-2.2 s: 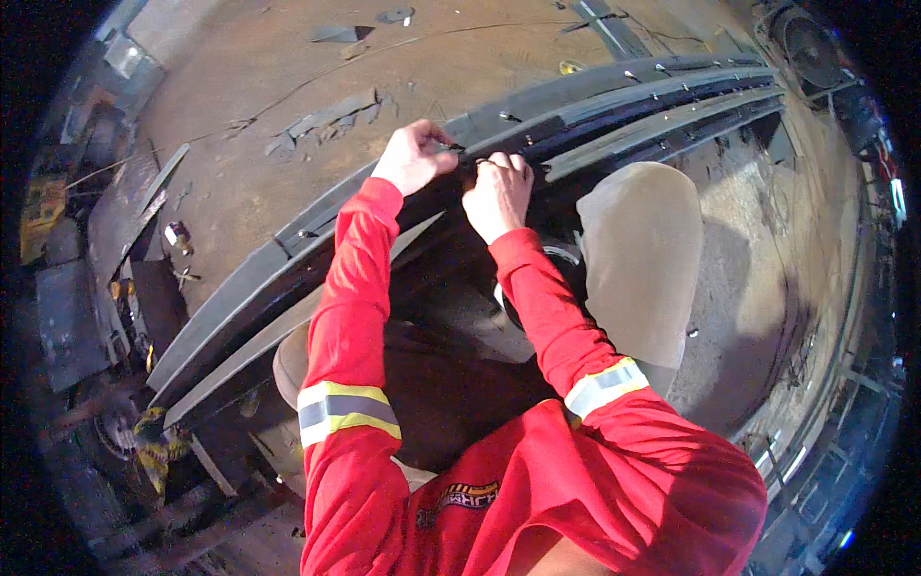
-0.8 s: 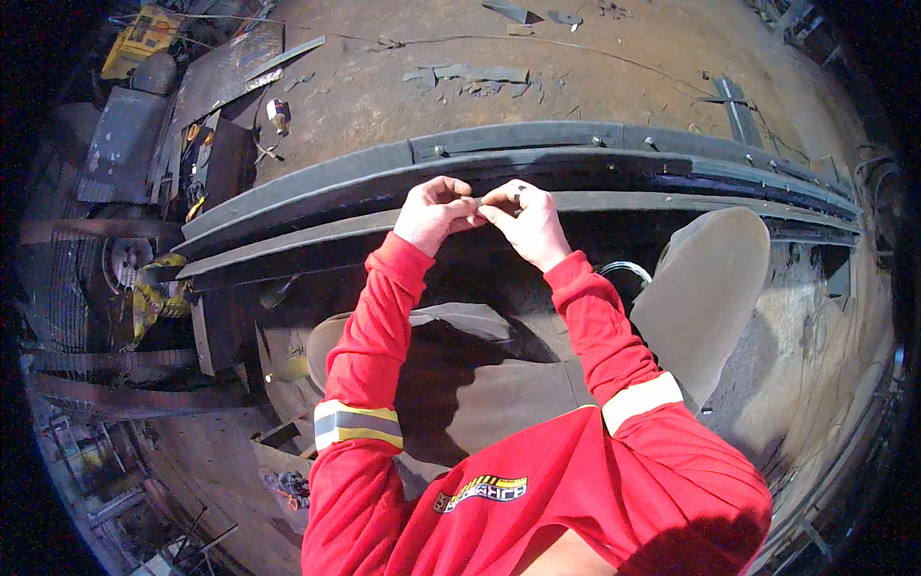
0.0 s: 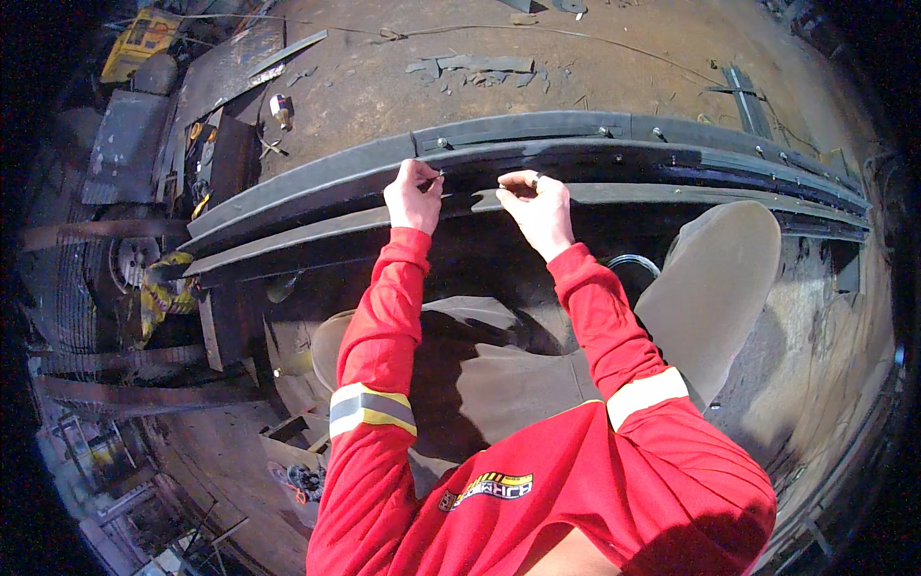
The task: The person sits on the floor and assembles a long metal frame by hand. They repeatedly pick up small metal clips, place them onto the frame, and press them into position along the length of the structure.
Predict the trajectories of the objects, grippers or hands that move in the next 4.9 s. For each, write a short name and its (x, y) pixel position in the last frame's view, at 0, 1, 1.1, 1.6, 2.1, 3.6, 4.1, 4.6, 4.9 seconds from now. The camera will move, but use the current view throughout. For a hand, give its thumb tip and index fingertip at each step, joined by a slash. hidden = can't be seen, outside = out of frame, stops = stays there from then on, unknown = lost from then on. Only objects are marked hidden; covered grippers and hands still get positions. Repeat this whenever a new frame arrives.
left hand: (438, 177)/(427, 173) (445, 168)/(429, 171) (445, 167)/(430, 172) (424, 176)/(420, 176) (437, 170)/(435, 184) (425, 170)/(413, 174) (414, 166)/(412, 180) (424, 167)/(414, 181) (425, 168)/(411, 180)
right hand: (500, 192)/(502, 184) (455, 190)/(457, 180) (457, 191)/(459, 179) (448, 179)/(452, 176) (452, 177)/(450, 171) (430, 174)/(437, 180) (431, 174)/(434, 178) (476, 169)/(482, 159) (501, 169)/(501, 155)

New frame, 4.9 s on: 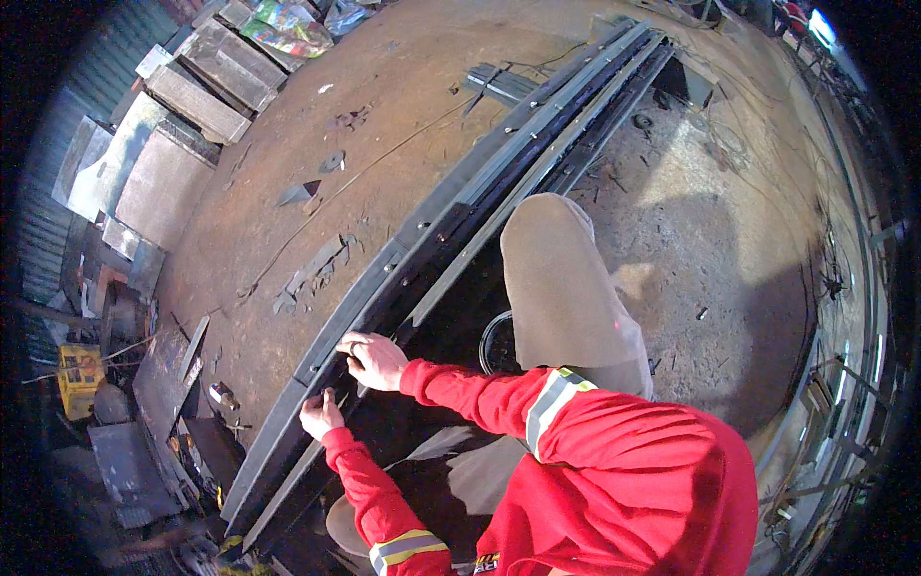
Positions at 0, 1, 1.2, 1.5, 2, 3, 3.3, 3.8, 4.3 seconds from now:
right hand: (349, 361)/(343, 352) (348, 369)/(340, 360) (349, 369)/(344, 362) (348, 372)/(344, 367) (348, 374)/(349, 371) (586, 153)/(590, 149) (586, 146)/(588, 140) (584, 142)/(587, 138) (590, 150)/(589, 146)

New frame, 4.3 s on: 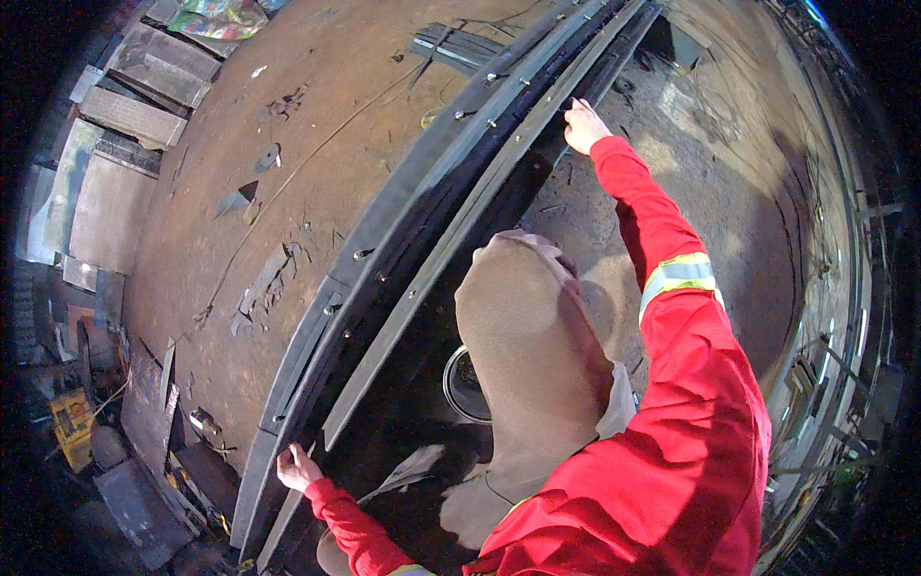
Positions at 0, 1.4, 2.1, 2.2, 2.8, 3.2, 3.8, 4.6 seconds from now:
small metal nut: hidden hidden hidden hidden (628, 137) (662, 198) (653, 254) (407, 361)
left hand: (291, 444)/(293, 451) (290, 444)/(291, 450) (287, 443)/(289, 454) (286, 444)/(288, 454) (282, 445)/(294, 449) (278, 432)/(288, 434) (287, 432)/(290, 439) (293, 421)/(301, 425)
right hand: (568, 127)/(567, 122) (561, 140)/(567, 131) (571, 114)/(574, 104) (574, 109)/(573, 102) (632, 133)/(623, 138) (676, 204)/(664, 195) (654, 257)/(656, 241) (409, 364)/(405, 356)

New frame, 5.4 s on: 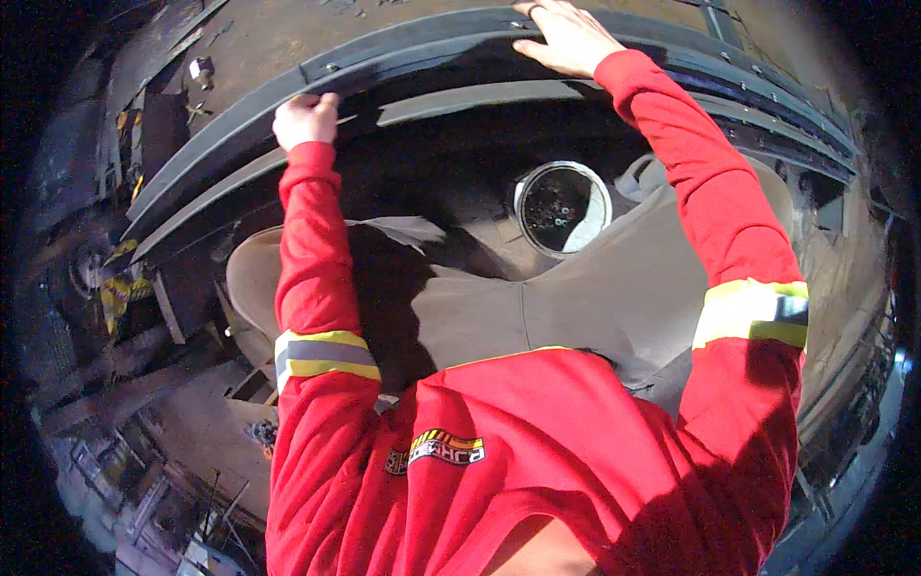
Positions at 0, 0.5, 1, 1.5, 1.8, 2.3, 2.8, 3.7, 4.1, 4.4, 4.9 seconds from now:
small steel bolt: hidden hidden hidden hidden (263, 83) (323, 109) (334, 103) stops
left hand: (331, 96)/(316, 102) (337, 61)/(319, 76) (293, 78)/(287, 89) (284, 106)/(280, 105) (262, 77)/(262, 80) (325, 115)/(318, 115) (338, 110)/(328, 125) (342, 107)/(328, 117) (344, 105)/(329, 120) (333, 104)/(326, 119) (345, 106)/(333, 120)
right hand: (521, 43)/(525, 7) (493, 62)/(488, 34) (410, 89)/(399, 60) (351, 84)/(342, 58) (352, 122)/(353, 112) (338, 121)/(343, 118) (345, 116)/(353, 117) (351, 117)/(360, 119) (350, 118)/(357, 117) stops

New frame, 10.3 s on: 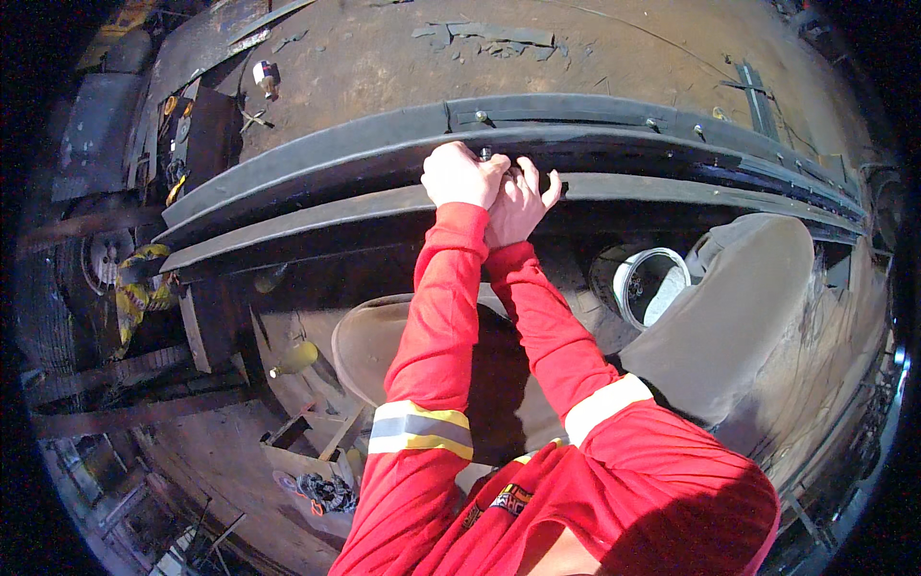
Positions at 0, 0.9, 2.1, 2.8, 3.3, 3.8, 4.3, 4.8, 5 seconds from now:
left hand: (501, 161)/(472, 168) (467, 143)/(452, 160) (485, 152)/(470, 179) (492, 162)/(463, 168) (486, 156)/(467, 172) (488, 161)/(461, 171) (484, 159)/(461, 168) (494, 158)/(467, 170) (488, 153)/(464, 165)

